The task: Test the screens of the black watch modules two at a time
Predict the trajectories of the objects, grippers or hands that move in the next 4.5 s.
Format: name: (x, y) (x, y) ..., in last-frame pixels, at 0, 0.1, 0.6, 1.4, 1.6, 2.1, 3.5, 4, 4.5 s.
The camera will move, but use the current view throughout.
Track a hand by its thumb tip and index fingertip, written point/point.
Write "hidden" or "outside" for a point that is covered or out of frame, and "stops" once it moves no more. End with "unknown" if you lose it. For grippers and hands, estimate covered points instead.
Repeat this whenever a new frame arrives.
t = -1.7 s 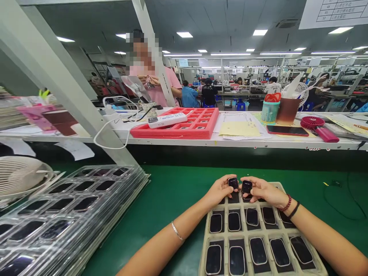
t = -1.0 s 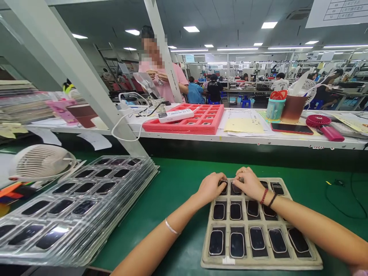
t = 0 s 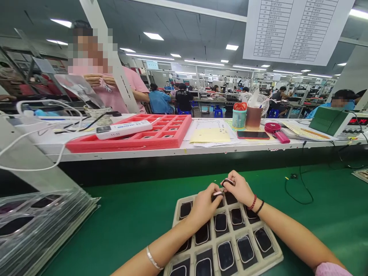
black watch module: (217, 195) (211, 190) (206, 190) (206, 196) (205, 200) (204, 198) stops
black watch module: (228, 183) (226, 182) (219, 189) (220, 193) stops
left hand: (221, 196)/(220, 194) (216, 190)/(215, 187) (204, 189)/(206, 181) (208, 198)/(210, 190) (206, 194)/(210, 193) (210, 197)/(210, 194) (209, 201)/(209, 190) (207, 201)/(208, 190) (209, 199)/(208, 184)
right hand: (224, 184)/(228, 183) (221, 183)/(224, 181) (221, 192)/(216, 185) (219, 197)/(214, 189) (219, 193)/(215, 195) (217, 197)/(214, 194) (219, 200)/(214, 191) (219, 200)/(214, 194) (218, 199)/(214, 189)

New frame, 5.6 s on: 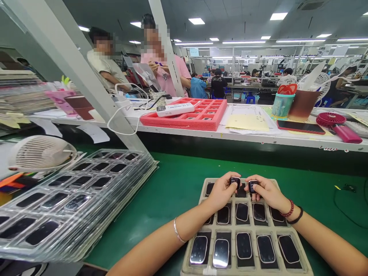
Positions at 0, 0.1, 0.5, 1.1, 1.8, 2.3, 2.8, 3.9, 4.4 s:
right hand: (250, 185)/(245, 182) (249, 185)/(245, 182) (250, 185)/(245, 183) (251, 189)/(244, 179) (249, 191)/(244, 179) (251, 191)/(244, 179) (253, 194)/(244, 180) (250, 189)/(244, 179) (250, 189)/(243, 179)

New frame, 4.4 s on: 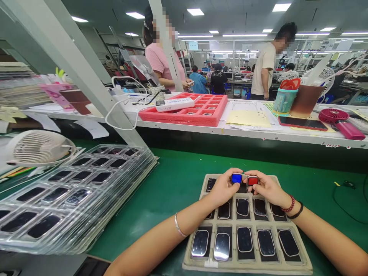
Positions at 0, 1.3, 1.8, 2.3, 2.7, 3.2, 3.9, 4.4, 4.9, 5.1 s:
black watch module: (252, 181) (252, 182) (255, 184) (255, 183) (253, 182) (254, 181) (258, 182) (254, 180) (254, 177) (255, 172)
left hand: (240, 185)/(242, 173) (242, 183)/(243, 176) (240, 176)/(242, 179) (241, 182)/(244, 175) (241, 185)/(242, 173) (240, 183)/(243, 170) (240, 180)/(244, 174) (240, 183)/(242, 171) (239, 185)/(240, 168) (242, 185)/(238, 165)
right hand: (251, 185)/(244, 174) (251, 183)/(244, 177) (251, 183)/(246, 183) (250, 185)/(246, 181) (251, 189)/(246, 178) (250, 189)/(246, 179) (252, 181)/(250, 183) (253, 184)/(248, 175) (251, 185)/(247, 170) (253, 183)/(252, 164)

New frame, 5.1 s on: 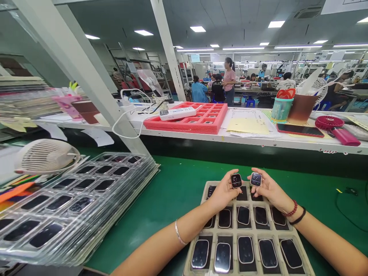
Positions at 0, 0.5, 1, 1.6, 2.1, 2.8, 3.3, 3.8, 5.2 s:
black watch module: (236, 180) (231, 172) (240, 184) stops
black watch module: (256, 179) (261, 174) (256, 185) (256, 187) stops
left hand: (243, 192)/(238, 172) (228, 168)/(240, 175) (243, 194)/(244, 179) (243, 196)/(246, 180) (242, 195)/(245, 181) (243, 194)/(245, 179) (242, 194)/(245, 179) (242, 191)/(245, 180) (239, 195)/(244, 180)
right hand: (254, 190)/(252, 170) (264, 172)/(252, 178) (252, 193)/(250, 179) (253, 195)/(249, 184) (253, 194)/(248, 185) (253, 195)/(248, 187) (252, 195)/(247, 188) (253, 197)/(248, 187) (255, 198)/(248, 189)

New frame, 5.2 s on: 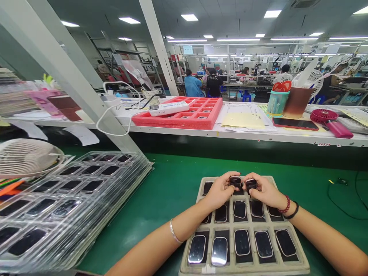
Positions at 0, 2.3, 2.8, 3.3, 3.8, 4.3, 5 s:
black watch module: (235, 182) (234, 177) (230, 168) (231, 173) stops
black watch module: (251, 185) (274, 258) (249, 176) stops
left hand: (234, 190)/(240, 176) (239, 181)/(237, 171) (236, 173)/(233, 166) (234, 178)/(235, 169) stops
right hand: (251, 193)/(244, 184) (287, 254)/(247, 219) (247, 175)/(244, 171) (245, 176)/(243, 173) (245, 178)/(242, 174) stops

